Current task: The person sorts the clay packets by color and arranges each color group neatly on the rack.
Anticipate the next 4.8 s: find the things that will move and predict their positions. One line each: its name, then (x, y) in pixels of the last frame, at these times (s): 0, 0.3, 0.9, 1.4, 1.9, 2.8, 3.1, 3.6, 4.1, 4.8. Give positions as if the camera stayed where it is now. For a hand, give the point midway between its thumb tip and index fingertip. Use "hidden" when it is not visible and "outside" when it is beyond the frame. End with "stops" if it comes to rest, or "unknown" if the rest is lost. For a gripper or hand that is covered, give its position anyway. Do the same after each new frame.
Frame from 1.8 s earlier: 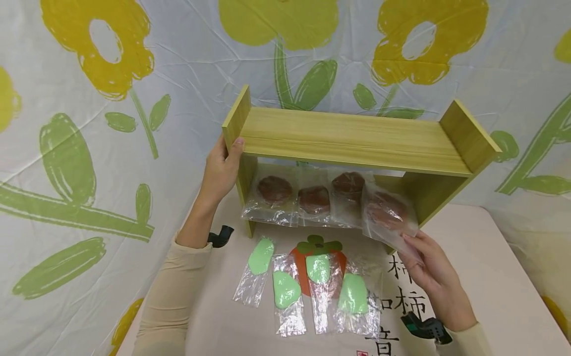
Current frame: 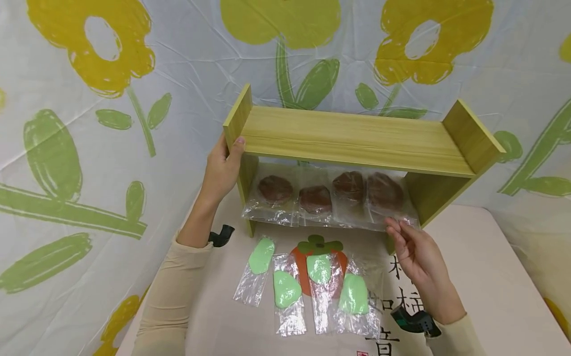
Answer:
wide green clay packet: (356, 296) (356, 296) (356, 296) (356, 296) (356, 296) (354, 295) (356, 294) (349, 293) (348, 292) (363, 280)
right hand: (402, 221) (405, 228) (408, 250) (404, 270) (389, 273) (374, 281) (375, 276) (366, 286) (367, 285) (379, 277)

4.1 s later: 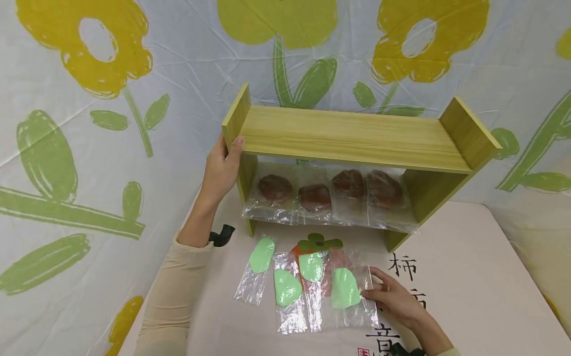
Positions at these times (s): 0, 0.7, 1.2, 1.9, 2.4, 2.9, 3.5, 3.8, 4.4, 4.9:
wide green clay packet: (347, 289) (361, 277) (345, 290) (346, 210) (309, 105) (278, 112) (274, 127) stops
right hand: (366, 282) (377, 274) (362, 281) (369, 205) (331, 99) (292, 100) (323, 83) (343, 101) (354, 200) (350, 249)

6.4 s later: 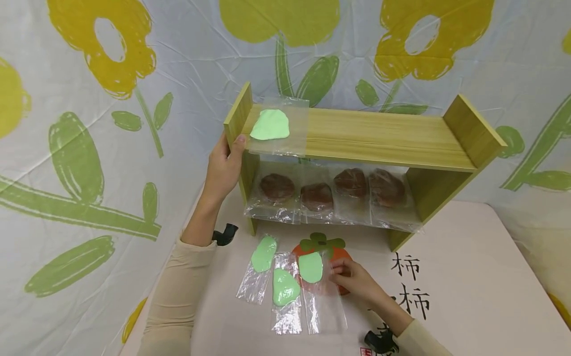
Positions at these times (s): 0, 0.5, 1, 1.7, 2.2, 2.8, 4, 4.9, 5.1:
large green clay packet: (319, 287) (319, 285) (323, 281) (337, 258) (355, 199) (349, 117) (332, 129) stops
right hand: (331, 274) (332, 277) (335, 272) (355, 245) (380, 187) (375, 99) (384, 105) (343, 222) (337, 233)

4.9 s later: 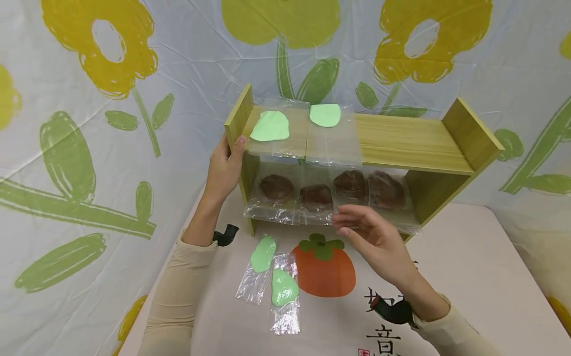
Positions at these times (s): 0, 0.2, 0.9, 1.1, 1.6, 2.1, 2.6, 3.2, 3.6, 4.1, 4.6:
narrow green clay packet: (285, 291) (285, 291) (285, 291) (285, 291) (285, 290) (284, 290) (285, 289) (284, 289) (289, 287) (303, 277) (346, 232)
right hand: (341, 224) (335, 234) (309, 260) (303, 263) (294, 267) (295, 268) (295, 271) (293, 282) (299, 279) (317, 268) (366, 227)

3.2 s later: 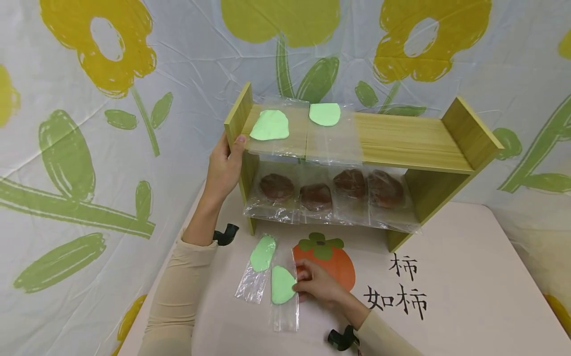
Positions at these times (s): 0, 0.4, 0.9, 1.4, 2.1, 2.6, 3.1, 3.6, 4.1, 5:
narrow green clay packet: (284, 288) (289, 286) (303, 275) (346, 231) (402, 136) (389, 120) (381, 130) stops
right hand: (293, 280) (299, 277) (317, 267) (366, 226) (434, 128) (409, 107) (404, 112) (423, 124) (373, 204) (300, 254)

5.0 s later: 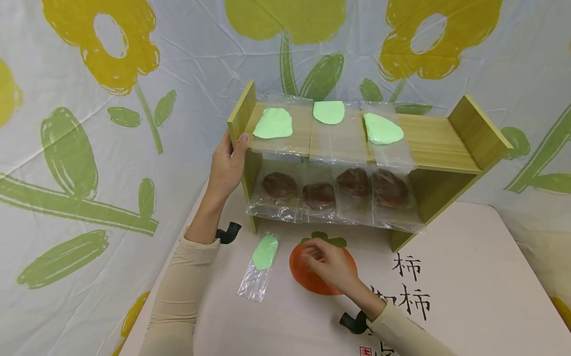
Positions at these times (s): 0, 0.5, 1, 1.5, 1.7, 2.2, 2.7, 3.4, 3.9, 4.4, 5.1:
small green clay packet: (260, 263) (260, 263) (255, 262) (258, 267) (257, 271) (259, 274) (261, 277) (279, 274) (309, 263) (364, 237) (460, 139)
right hand: (303, 254) (283, 247) (279, 242) (280, 245) (279, 247) (281, 248) (279, 258) (297, 255) (330, 244) (390, 216) (500, 92)

